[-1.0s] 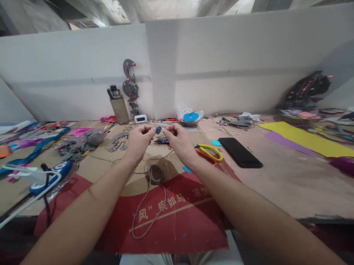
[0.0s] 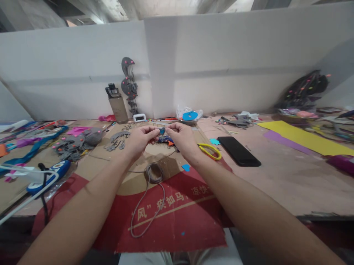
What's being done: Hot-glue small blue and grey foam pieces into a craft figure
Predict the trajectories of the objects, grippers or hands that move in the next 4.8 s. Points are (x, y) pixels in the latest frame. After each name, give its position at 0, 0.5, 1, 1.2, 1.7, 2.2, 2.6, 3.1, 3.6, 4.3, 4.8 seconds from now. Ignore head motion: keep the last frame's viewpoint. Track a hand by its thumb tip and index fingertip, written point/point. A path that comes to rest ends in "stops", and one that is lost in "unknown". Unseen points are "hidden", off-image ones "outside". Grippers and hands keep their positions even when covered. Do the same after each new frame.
small blue foam piece: (162, 132) (162, 136) (161, 140) (161, 141) (161, 141) (153, 133) (138, 124) (121, 120) (147, 125) (160, 135) (162, 136)
left hand: (160, 130)/(161, 132) (160, 132)/(162, 133) (160, 139)/(161, 140) (161, 140)/(162, 141) (159, 142)/(159, 144) (152, 132)/(152, 133) (137, 124)/(135, 124) (121, 121)/(118, 120) (146, 125)/(144, 127) (160, 134)/(160, 137) (162, 136)/(161, 137)
right hand: (166, 128)/(165, 130) (165, 133)/(165, 136) (163, 138)/(163, 139) (163, 139)/(163, 139) (164, 140)/(163, 140) (162, 134)/(160, 132) (160, 137)/(160, 141) (168, 132)/(165, 143) (165, 132)/(164, 129) (161, 133)/(162, 137) (163, 134)/(163, 138)

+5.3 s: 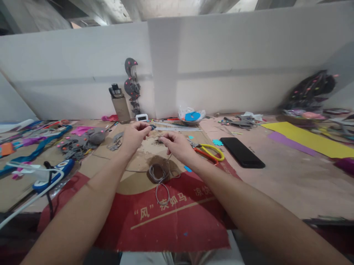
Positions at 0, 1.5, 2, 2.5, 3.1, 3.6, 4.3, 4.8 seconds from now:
blue hot glue gun: (159, 140) (171, 119) (166, 122) (166, 122) (166, 123) (174, 125) (170, 139) (170, 139)
small blue foam piece: (153, 127) (146, 122) (146, 123) (146, 122) (146, 123) (145, 122) (160, 130) (161, 130)
left hand: (153, 127)/(152, 129) (144, 124)/(143, 125) (146, 124)/(144, 125) (146, 123)/(144, 124) (147, 124)/(144, 124) (145, 124)/(143, 123) (158, 130)/(159, 129) (161, 130)/(159, 130)
right hand: (160, 138)/(161, 142) (169, 133)/(166, 124) (165, 134)/(165, 129) (166, 135)/(165, 126) (165, 135)/(164, 126) (170, 134)/(172, 132) (161, 134)/(169, 128) (165, 131)/(166, 132)

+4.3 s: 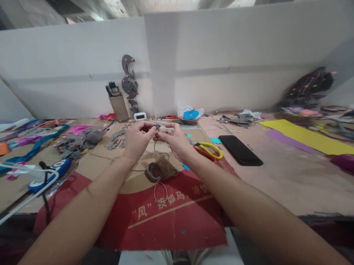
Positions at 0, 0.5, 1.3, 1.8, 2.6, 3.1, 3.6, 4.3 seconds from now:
small blue foam piece: (157, 128) (159, 128) (159, 130) (166, 128) (165, 133) (165, 134) (164, 136) (163, 138)
left hand: (155, 128)/(156, 127) (158, 128)/(156, 128) (159, 129)/(157, 130) (154, 128)/(156, 127) (157, 130)/(161, 131) (150, 132)/(153, 134) (160, 133)/(165, 134) (163, 137)/(165, 139)
right hand: (159, 133)/(167, 126) (162, 129)/(164, 130) (162, 128)/(165, 134) (169, 126)/(171, 130) (169, 131)/(168, 133) (168, 132)/(168, 134) (166, 135)/(166, 137) (164, 137)/(164, 138)

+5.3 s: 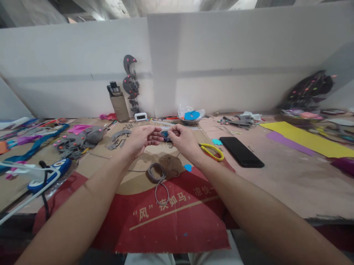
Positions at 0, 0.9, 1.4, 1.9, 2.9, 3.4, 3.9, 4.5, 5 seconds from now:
blue hot glue gun: (168, 140) (168, 140) (168, 140) (168, 140) (168, 140) (173, 138) (176, 121) (166, 119) (164, 123)
small blue foam piece: (165, 134) (164, 136) (164, 138) (147, 125) (147, 120) (140, 117) (146, 119) (141, 119) (145, 121)
left hand: (156, 129)/(161, 130) (160, 130)/(163, 133) (162, 136)/(163, 138) (146, 124)/(146, 125) (146, 120)/(145, 121) (140, 117)/(139, 117) (146, 119)/(145, 120) (141, 119)/(140, 121) (145, 120)/(143, 122)
right hand: (169, 132)/(169, 134) (168, 134)/(167, 136) (166, 135)/(165, 136) (160, 143)/(155, 145) (170, 135)/(172, 128) (175, 135)/(179, 131) (178, 133)/(178, 127) (165, 134)/(163, 123) (165, 135)/(163, 126)

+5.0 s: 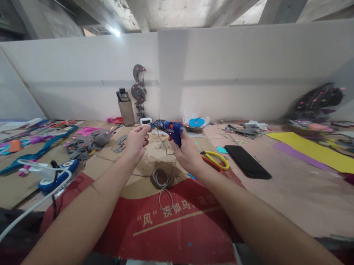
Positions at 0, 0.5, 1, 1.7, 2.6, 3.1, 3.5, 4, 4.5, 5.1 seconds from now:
blue hot glue gun: (172, 130) (172, 130) (172, 130) (177, 134) (172, 144) stops
small blue foam piece: (152, 126) (152, 126) (152, 126) (148, 124) (167, 133) (169, 134) (170, 137) (172, 138) (169, 143) (167, 138)
left hand: (153, 125)/(150, 127) (152, 125)/(150, 128) (152, 126)/(150, 128) (148, 124)/(146, 125) (166, 133)/(165, 134) (167, 134)/(168, 134) (169, 136)/(170, 136) (170, 137)/(173, 136) (169, 141)/(170, 142) (168, 136)/(166, 137)
right hand: (172, 140)/(170, 131) (171, 141)/(170, 129) (171, 141)/(169, 129) (177, 143)/(178, 143) (172, 134)/(173, 134) (174, 133)/(174, 136) (174, 134)/(172, 135) (174, 135)/(173, 137) (172, 139)/(170, 139) (171, 138)/(172, 141)

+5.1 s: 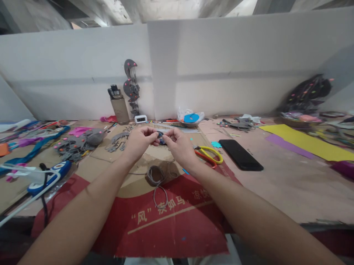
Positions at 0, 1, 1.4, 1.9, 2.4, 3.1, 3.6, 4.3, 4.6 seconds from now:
blue hot glue gun: (163, 141) (163, 141) (163, 141) (170, 141) (173, 125) (162, 129) (163, 130) (169, 127) (166, 140)
small blue foam piece: (160, 135) (137, 123) (130, 121) (129, 118) (138, 124) (142, 126) (142, 125) (140, 124) (144, 124)
coiled grey cord: (155, 176) (155, 176) (158, 199) (152, 176) stops
left hand: (161, 133)/(159, 134) (139, 122)/(137, 124) (128, 120)/(129, 121) (127, 118)/(128, 119) (136, 122)/(135, 125) (142, 125)/(140, 127) (141, 124)/(140, 127) (139, 123)/(137, 126) (143, 124)/(141, 124)
right hand: (164, 135)/(165, 138) (155, 147)/(151, 150) (136, 171)/(144, 173) (174, 141)/(177, 141) (173, 138)/(174, 131) (162, 141)/(160, 137) (162, 141)/(160, 138) (166, 137)/(167, 135) (168, 139)/(172, 138)

